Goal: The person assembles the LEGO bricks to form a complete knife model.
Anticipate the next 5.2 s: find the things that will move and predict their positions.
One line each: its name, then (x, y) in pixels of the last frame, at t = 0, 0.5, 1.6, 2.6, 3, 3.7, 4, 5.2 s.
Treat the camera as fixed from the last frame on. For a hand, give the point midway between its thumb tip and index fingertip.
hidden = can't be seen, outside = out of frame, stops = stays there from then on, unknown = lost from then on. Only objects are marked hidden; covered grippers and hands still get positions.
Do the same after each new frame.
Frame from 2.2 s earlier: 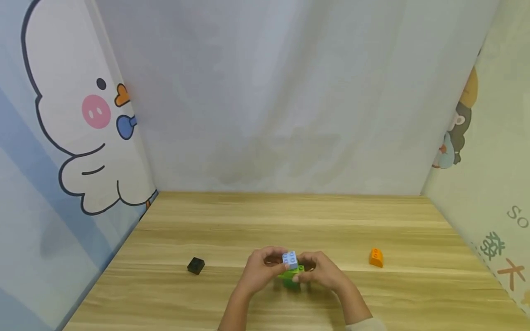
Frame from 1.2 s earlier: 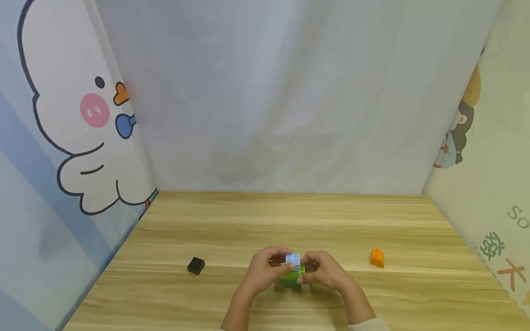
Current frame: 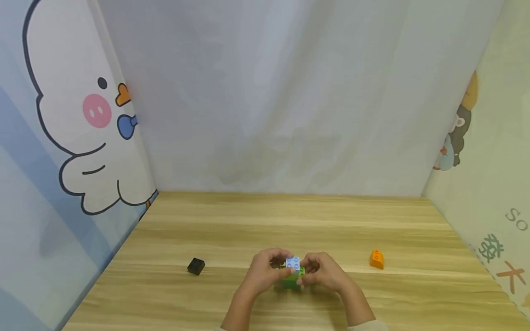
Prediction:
left hand: (289, 257) (289, 257) (269, 254) (246, 254) (241, 252) (229, 250) (219, 249) (199, 259)

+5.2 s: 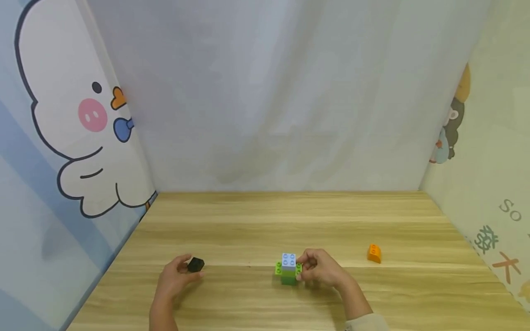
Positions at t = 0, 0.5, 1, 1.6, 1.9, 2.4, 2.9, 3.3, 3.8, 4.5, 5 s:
black LEGO brick: (195, 265) (196, 264) (195, 265) (196, 264) (204, 259) (219, 251) (230, 247) (241, 250) (251, 250) (264, 250) (276, 251)
left hand: (198, 258) (197, 260) (195, 259) (196, 257) (203, 252) (218, 246) (227, 244) (238, 245) (247, 246) (260, 245) (270, 245)

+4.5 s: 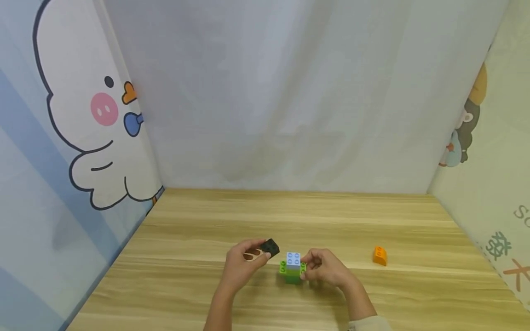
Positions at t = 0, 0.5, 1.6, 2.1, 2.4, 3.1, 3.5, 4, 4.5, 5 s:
black LEGO brick: (270, 248) (282, 250) (293, 255) stops
left hand: (265, 243) (275, 244) (289, 246) (292, 245) (292, 247) (292, 248) (292, 247) (284, 253) (282, 260) (283, 261)

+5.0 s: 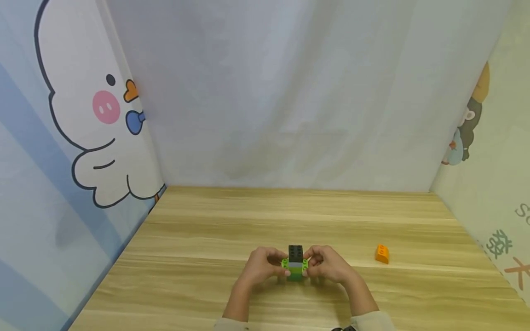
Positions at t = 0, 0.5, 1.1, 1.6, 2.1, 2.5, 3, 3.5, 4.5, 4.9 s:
right hand: (299, 261) (298, 261) (306, 256) (319, 253) (330, 249) (338, 248) (347, 247) (360, 243) (375, 242) (374, 248)

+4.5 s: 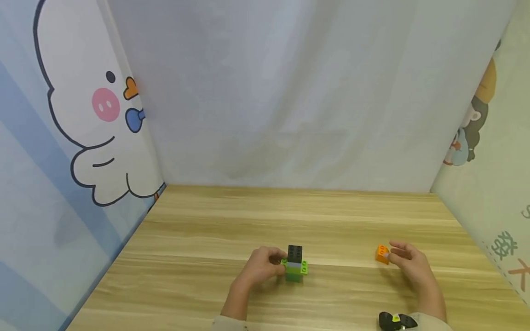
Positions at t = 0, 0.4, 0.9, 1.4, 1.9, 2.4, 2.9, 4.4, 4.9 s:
orange sloped LEGO brick: (383, 254) (382, 254) (385, 251) (382, 253) (378, 252) (366, 251) (357, 250) (313, 245) (304, 244)
right hand: (377, 243) (376, 249) (379, 247) (375, 250) (370, 247) (358, 246) (350, 245) (309, 241) (301, 241)

